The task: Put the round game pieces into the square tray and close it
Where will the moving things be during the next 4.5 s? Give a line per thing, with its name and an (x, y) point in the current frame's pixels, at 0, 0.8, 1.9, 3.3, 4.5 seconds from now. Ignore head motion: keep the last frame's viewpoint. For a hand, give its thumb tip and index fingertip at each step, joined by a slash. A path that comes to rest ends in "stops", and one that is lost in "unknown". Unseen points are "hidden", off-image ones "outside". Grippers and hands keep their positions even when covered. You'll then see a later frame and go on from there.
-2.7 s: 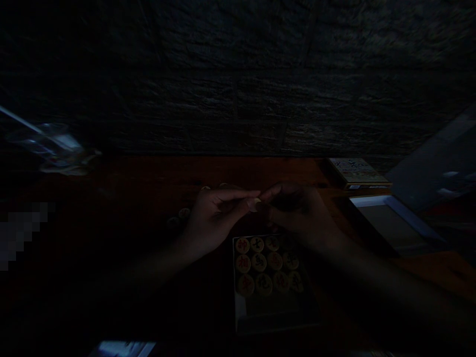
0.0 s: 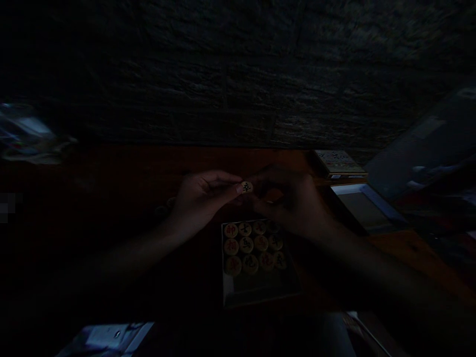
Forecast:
round wooden chess piece with black character: (247, 187) (285, 259) stops
round wooden chess piece with red character: (213, 175) (213, 175) (213, 175) (239, 175) (235, 174)
left hand: (249, 185)/(245, 182) (251, 194)/(256, 197) (215, 151)/(222, 154) (240, 183)/(240, 173) (237, 174)/(239, 169)
right hand: (246, 200)/(243, 189) (302, 270)/(285, 256) (297, 209)/(289, 206) (232, 177)/(235, 178) (232, 176)/(233, 177)

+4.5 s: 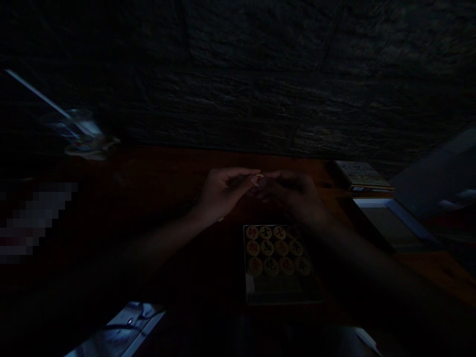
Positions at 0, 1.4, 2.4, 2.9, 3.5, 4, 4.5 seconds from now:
left hand: (261, 179)/(262, 174) (268, 189)/(267, 178) (261, 174)/(258, 179) (261, 178)/(259, 171) (263, 177)/(264, 187) (267, 183)/(264, 193) (270, 191)/(267, 190)
right hand: (259, 181)/(256, 182) (257, 181)/(261, 189) (256, 183)/(255, 187) (256, 190)/(254, 179) (257, 191)/(252, 176) stops

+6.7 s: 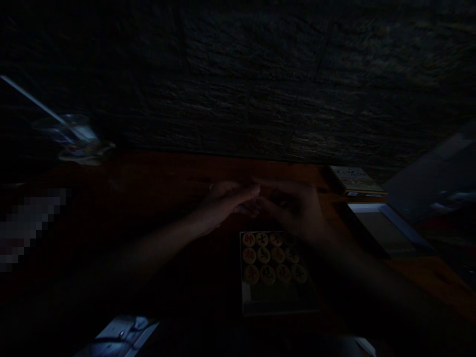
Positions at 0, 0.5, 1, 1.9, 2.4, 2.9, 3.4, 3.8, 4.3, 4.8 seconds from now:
left hand: (263, 186)/(262, 199) (263, 188)/(260, 198) (262, 188)/(261, 187) (262, 189)/(259, 177) (261, 190)/(261, 180) (264, 195)/(261, 179) (262, 188)/(260, 181) (265, 200)/(261, 182) (264, 200)/(264, 186) (261, 190)/(261, 179)
right hand: (257, 199)/(251, 180) (254, 201)/(250, 182) (258, 197)/(253, 182) (256, 187)/(258, 183) (256, 185)/(257, 188) (254, 190)/(256, 185) (256, 185)/(255, 190) (251, 192)/(257, 190) (251, 195)/(257, 191) (255, 192)/(254, 188)

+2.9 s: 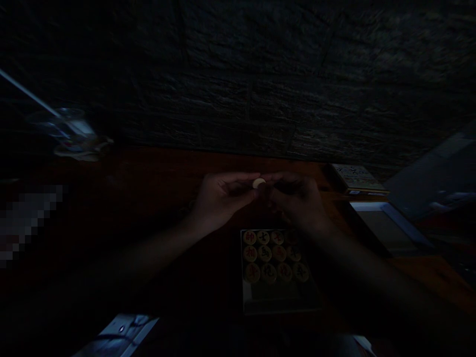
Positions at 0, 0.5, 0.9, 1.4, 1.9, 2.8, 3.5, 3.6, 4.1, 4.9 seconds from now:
round wooden chess piece with red character: (259, 183) (259, 185) (259, 186) (258, 188) (257, 184) (257, 182) (258, 188) (258, 188) (270, 188) hidden
left hand: (266, 193)/(263, 176) (263, 186)/(262, 178) (266, 198)/(263, 180) (265, 198)/(265, 183) (263, 188)/(262, 176) (261, 183)/(261, 176) (262, 184)/(255, 177) (261, 185)/(255, 177) (250, 175)/(253, 182) (264, 198)/(266, 208)
right hand: (255, 188)/(257, 182) (257, 183)/(257, 187) (253, 190)/(258, 187) (253, 192)/(258, 189) (257, 189)/(255, 185) (260, 191)/(255, 180) (258, 196)/(255, 186) (258, 197)/(254, 187) (269, 201)/(267, 194) (287, 303)/(255, 282)

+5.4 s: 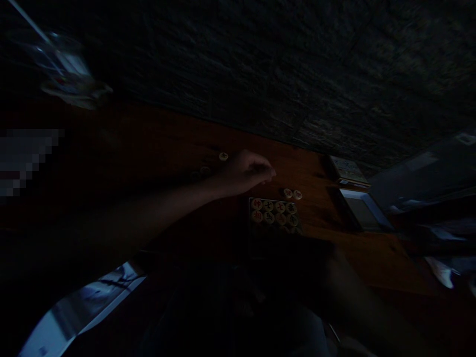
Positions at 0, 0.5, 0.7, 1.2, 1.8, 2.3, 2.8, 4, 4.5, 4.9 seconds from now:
left hand: (277, 172)/(275, 181) (277, 173)/(275, 181) (277, 173)/(275, 181) (276, 174)/(275, 181) (276, 174)/(275, 181) (275, 174)/(274, 180) (271, 164)/(272, 172) (280, 162)/(273, 159) (278, 176)/(276, 164) (281, 169)/(275, 164)
right hand: (279, 267)/(258, 260) (280, 271)/(258, 270) (279, 273)/(255, 262) (281, 277)/(251, 264) (280, 283)/(248, 254) (276, 282)/(246, 255) (319, 214)/(307, 208) (274, 164)/(269, 161) (278, 162)/(274, 171) (277, 161)/(270, 171)

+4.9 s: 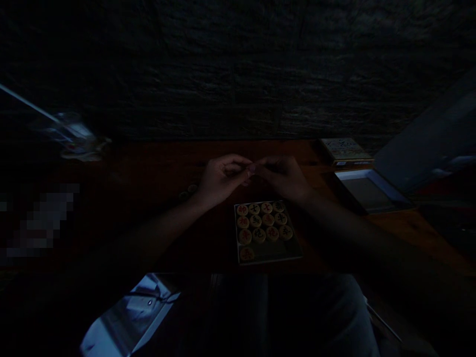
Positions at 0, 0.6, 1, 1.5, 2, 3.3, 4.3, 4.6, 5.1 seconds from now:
round wooden chess piece: (251, 168) (252, 167) (255, 170) (252, 167) (262, 156) (257, 165) (257, 161) stops
left hand: (257, 170)/(253, 166) (257, 174)/(255, 165) (257, 181)/(255, 169) (255, 168)/(255, 162) (266, 161)/(267, 156) (260, 163)/(264, 158) (260, 158)/(260, 153) (260, 159)/(261, 153) (262, 163)/(261, 154)
right hand: (247, 165)/(250, 174) (247, 171)/(248, 171) (246, 171)/(252, 178) (248, 175)/(250, 171) (259, 155)/(261, 164) (258, 164)/(260, 167) (255, 163)/(255, 163) (257, 169)/(256, 162) (257, 161)/(255, 163)

